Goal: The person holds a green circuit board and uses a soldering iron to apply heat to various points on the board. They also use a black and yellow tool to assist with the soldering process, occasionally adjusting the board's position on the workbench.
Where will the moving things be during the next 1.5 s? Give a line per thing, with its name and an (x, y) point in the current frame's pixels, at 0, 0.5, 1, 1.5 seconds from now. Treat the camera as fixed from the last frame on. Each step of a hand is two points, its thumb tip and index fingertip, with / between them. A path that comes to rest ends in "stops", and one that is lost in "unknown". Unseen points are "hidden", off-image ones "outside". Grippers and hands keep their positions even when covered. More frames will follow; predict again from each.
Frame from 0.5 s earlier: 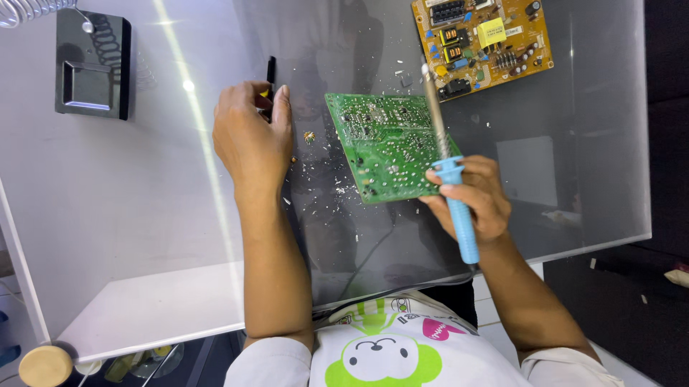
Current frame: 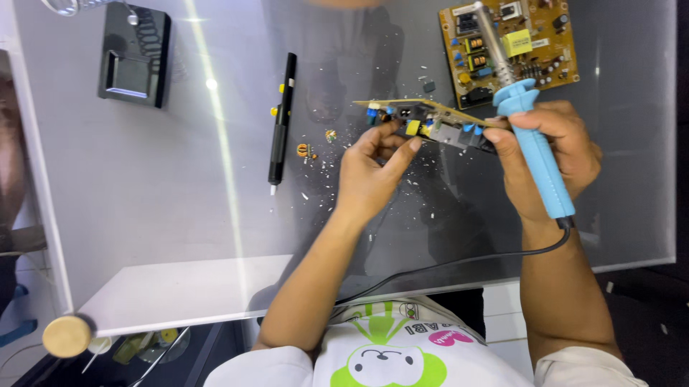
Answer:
green circuit board: (433, 121) (430, 124) (432, 130) (422, 131)
blue soldering iron: (523, 118) (521, 124) (528, 144) (514, 132)
left hand: (415, 144)/(404, 130) (423, 133)/(411, 127) (429, 147)/(410, 135) (422, 143)/(406, 137)
right hand: (487, 130)/(517, 122) (490, 136)/(520, 134) (499, 178)/(534, 165) (454, 176)/(512, 154)

